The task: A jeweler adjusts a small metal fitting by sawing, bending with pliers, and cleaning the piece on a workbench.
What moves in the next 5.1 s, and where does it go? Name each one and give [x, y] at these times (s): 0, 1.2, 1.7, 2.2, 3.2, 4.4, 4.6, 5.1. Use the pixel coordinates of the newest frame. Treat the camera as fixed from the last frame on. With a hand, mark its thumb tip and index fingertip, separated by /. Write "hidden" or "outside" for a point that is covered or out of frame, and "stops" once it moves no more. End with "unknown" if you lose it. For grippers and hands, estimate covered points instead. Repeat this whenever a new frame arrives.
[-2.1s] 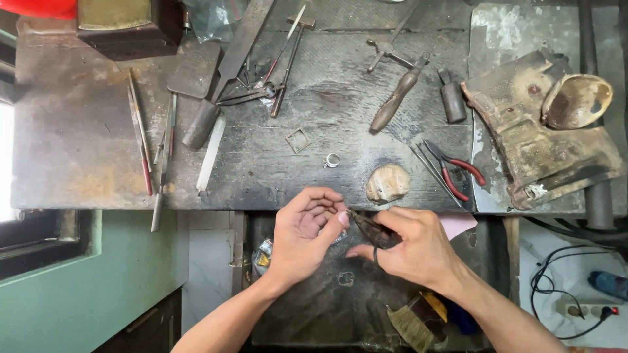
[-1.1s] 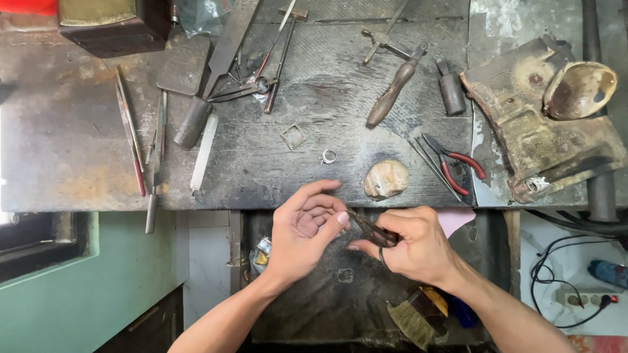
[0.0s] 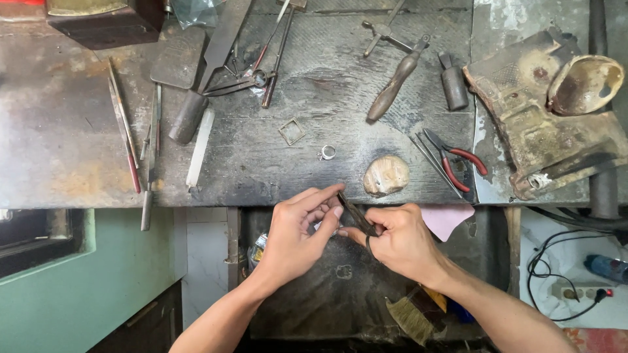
dark metal scissors: [361, 222] [353, 259] [350, 265] stops
tiny silver metal piece: [339, 199] hidden [305, 183] [305, 183] hidden hidden hidden hidden
square metal frame fitting: [290, 131] [290, 131] [290, 131] [290, 131] [323, 193] [328, 194] stops
steel tweezers: [437, 167] [437, 167] [437, 167] [427, 153] [363, 207] [353, 206] stops
left hand: [335, 209]/[341, 187] [304, 189]/[307, 179] [291, 181]/[300, 177] [284, 148]/[275, 117] [318, 207]/[311, 184] stops
right hand: [347, 231]/[377, 239] [358, 266]/[372, 261] [384, 270]/[379, 277] [433, 160]/[441, 164] [368, 212]/[369, 206] [346, 207]/[348, 200] [346, 207]/[348, 199] [350, 210]/[352, 202]

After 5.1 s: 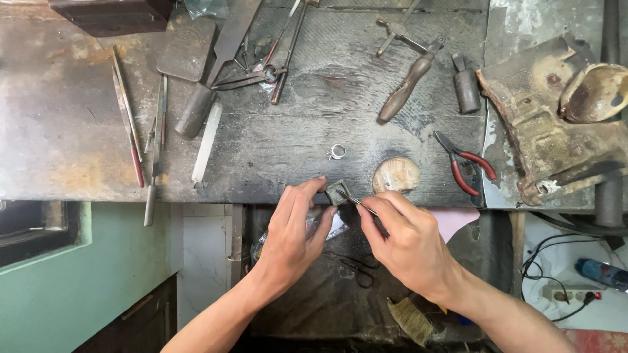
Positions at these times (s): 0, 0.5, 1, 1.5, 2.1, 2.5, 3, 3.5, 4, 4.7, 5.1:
steel tweezers: [365, 206] [365, 206] [365, 206] [365, 205] [364, 205] [367, 208] [498, 244] [593, 236] [588, 229] stops
right hand: [360, 209]/[362, 202] [358, 208]/[360, 199] [358, 207]/[360, 200] [356, 203]/[358, 203] [357, 202]/[358, 202] [363, 209]/[366, 205] [499, 243]/[504, 248] [593, 222]/[594, 229] [586, 215]/[587, 224] stops

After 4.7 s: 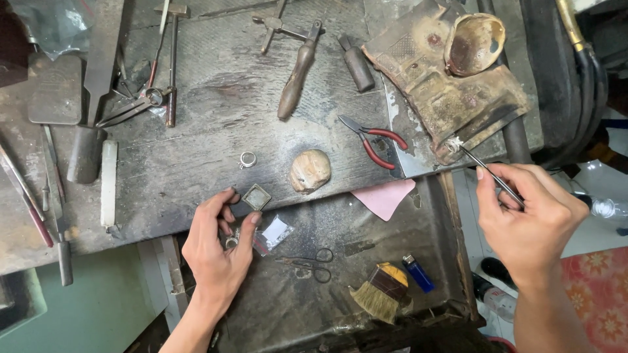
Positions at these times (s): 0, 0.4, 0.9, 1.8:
steel tweezers: [493, 176] [493, 177] [423, 199] [347, 167]
right hand: [487, 164]/[490, 171] [489, 166]/[490, 174] [417, 201]/[422, 192] [398, 289]/[407, 278]

